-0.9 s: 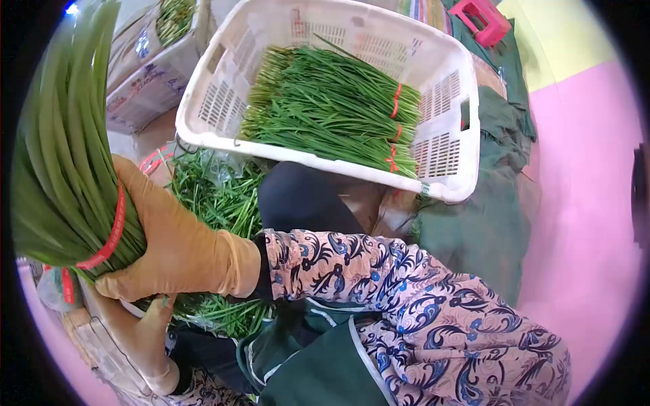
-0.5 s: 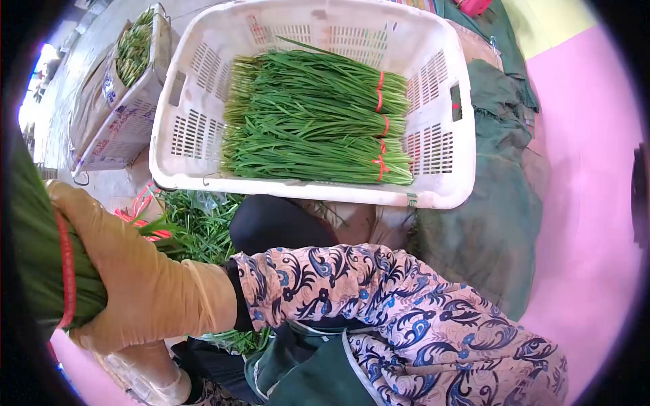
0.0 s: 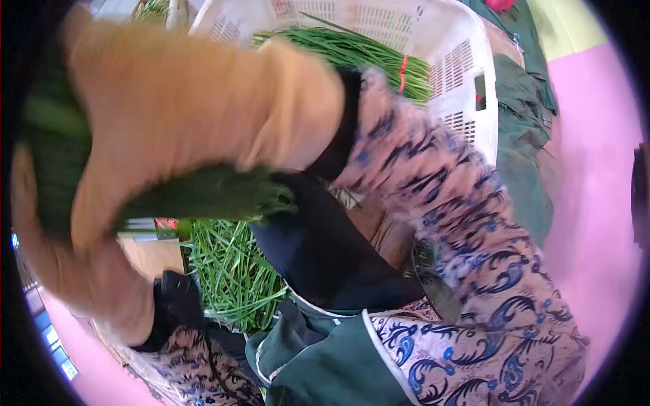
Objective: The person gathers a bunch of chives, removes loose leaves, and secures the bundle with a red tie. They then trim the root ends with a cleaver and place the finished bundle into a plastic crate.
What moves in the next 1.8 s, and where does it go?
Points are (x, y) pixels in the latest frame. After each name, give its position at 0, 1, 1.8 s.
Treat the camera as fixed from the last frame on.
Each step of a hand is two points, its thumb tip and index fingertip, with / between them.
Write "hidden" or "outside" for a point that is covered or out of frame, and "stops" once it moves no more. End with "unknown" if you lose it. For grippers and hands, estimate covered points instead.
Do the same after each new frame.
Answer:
chive bundle with red tie: (61, 162) (279, 129) (257, 128)
left hand: (136, 293)/(49, 151) (153, 236)/(158, 223) (184, 251)/(183, 242)
right hand: (119, 190)/(72, 113) (304, 142)/(286, 107) (248, 140)/(238, 102)

